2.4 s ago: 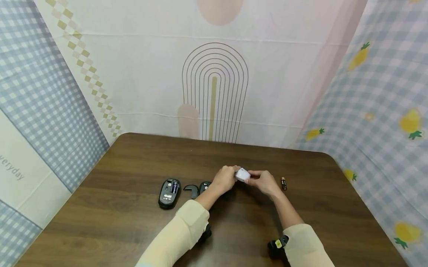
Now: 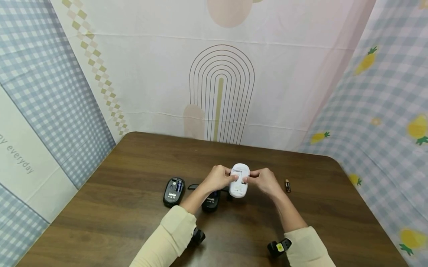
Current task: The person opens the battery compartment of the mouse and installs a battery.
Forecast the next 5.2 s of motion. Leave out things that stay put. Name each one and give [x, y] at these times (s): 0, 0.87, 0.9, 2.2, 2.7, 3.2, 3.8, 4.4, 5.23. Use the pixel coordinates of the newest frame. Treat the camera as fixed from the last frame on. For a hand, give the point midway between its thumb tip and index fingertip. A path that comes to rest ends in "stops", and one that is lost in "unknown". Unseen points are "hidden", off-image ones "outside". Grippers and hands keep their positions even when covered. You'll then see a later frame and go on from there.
white computer mouse: [239, 181] [240, 184] [240, 184] [230, 177] stops
white curved battery cover: [241, 168] [249, 163] [247, 165] [247, 187] [260, 185] [259, 191] [259, 193] stops
left hand: [239, 177] [240, 179] [240, 179] [229, 171] [230, 170] [230, 169] [231, 171] stops
right hand: [246, 177] [252, 174] [252, 173] [254, 188] [267, 184] [263, 185] [259, 187] [258, 189] [289, 186]

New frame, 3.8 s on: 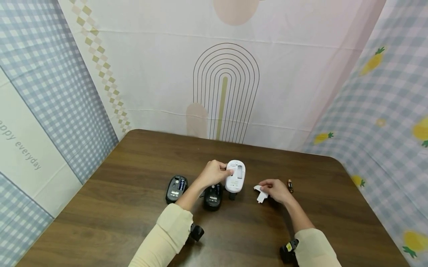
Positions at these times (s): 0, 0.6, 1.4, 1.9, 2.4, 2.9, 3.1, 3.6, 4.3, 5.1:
black and gold battery: [290, 186] [290, 186] [290, 187] [290, 187] [279, 181] [259, 170] [253, 167] [247, 167] [243, 173] [244, 174]
right hand: [261, 187] [260, 188] [292, 186] [291, 186] [281, 178] [261, 166] [254, 165] [249, 164] stops

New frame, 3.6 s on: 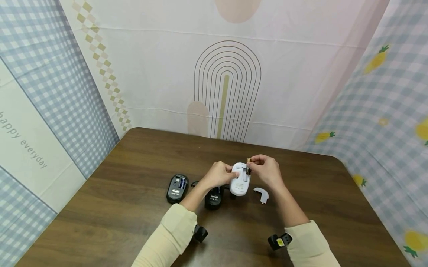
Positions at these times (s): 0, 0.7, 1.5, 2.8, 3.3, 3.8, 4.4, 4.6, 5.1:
black and gold battery: [248, 166] [245, 172] [245, 173] [245, 174] [244, 175] [245, 176] [245, 176] [246, 179] [249, 180]
right hand: [250, 163] [248, 168] [249, 165] [246, 168] [245, 169] [246, 169] [246, 169] [247, 170] [250, 174]

